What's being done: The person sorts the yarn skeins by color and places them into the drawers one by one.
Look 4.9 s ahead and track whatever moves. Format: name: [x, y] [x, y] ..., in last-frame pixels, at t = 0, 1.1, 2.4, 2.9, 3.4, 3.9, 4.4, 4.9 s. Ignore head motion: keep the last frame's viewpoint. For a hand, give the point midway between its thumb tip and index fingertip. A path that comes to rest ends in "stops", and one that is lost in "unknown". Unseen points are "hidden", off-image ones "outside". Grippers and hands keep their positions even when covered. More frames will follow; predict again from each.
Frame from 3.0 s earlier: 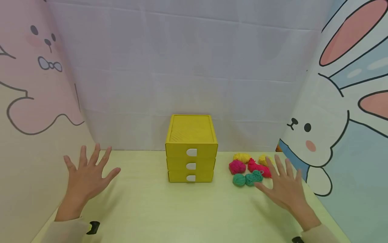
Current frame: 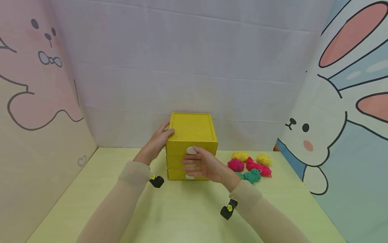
yellow top drawer with white handle: [192, 148] [192, 148] [193, 156] [193, 160] [192, 161] [193, 163] stops
right hand: [187, 152] [189, 152] [189, 164] [188, 170] [188, 174] [188, 177] [188, 179] [190, 184]

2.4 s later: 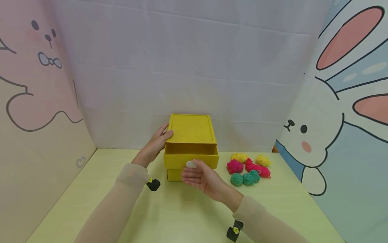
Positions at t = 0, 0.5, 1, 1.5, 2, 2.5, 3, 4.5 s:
yellow top drawer with white handle: [191, 157] [191, 160] [191, 162] [191, 164] stops
right hand: [187, 165] [186, 171] [186, 174] [186, 177] [186, 180] [188, 185] [218, 193] [233, 180]

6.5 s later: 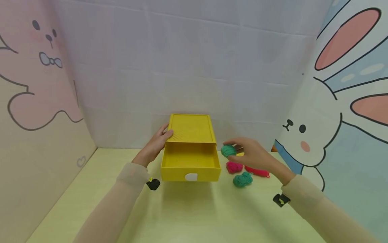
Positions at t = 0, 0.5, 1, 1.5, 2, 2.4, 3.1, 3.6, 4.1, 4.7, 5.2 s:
small round teal yarn ball: [229, 151] [211, 147] [195, 151] [186, 156] [180, 157] [174, 160] stops
right hand: [225, 152] [207, 149] [190, 153] [180, 158] [175, 159] [169, 161] [192, 152] [225, 155] [235, 173] [240, 178] [238, 182]

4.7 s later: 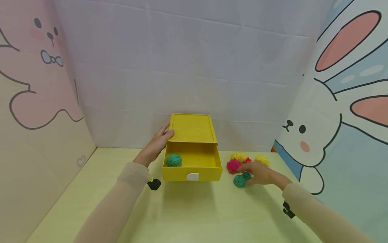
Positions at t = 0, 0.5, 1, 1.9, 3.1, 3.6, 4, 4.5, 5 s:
larger teal yarn skein: [243, 180] [242, 181] [243, 185] [237, 154] [204, 155] [199, 159] stops
right hand: [240, 178] [238, 182] [239, 185] [232, 156] [198, 157] [193, 160] [192, 160] [202, 152] [222, 155]

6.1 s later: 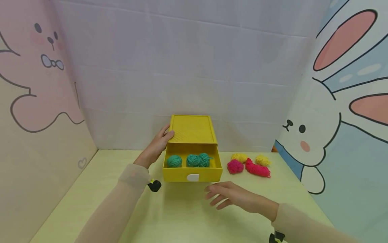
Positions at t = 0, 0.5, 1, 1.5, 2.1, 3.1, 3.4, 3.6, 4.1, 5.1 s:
yellow top drawer with white handle: [193, 165] [193, 165] [192, 164] [192, 158] [192, 151] stops
right hand: [207, 189] [192, 180] [187, 178] [189, 167] [187, 155] [187, 153] [190, 156] [194, 158] [199, 166] [189, 167]

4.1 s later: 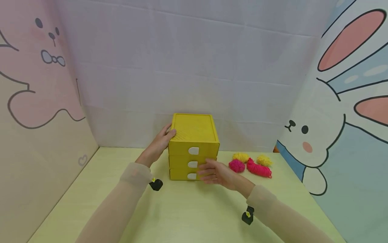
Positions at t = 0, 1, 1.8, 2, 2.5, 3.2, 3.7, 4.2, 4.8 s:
yellow middle drawer with white handle: [193, 163] [193, 163] [193, 164] [193, 166] [194, 169] [194, 172] [194, 174] [194, 176] [194, 178]
right hand: [201, 165] [190, 166] [189, 168] [190, 171] [191, 177] [191, 183] [191, 187] [191, 191] [191, 193]

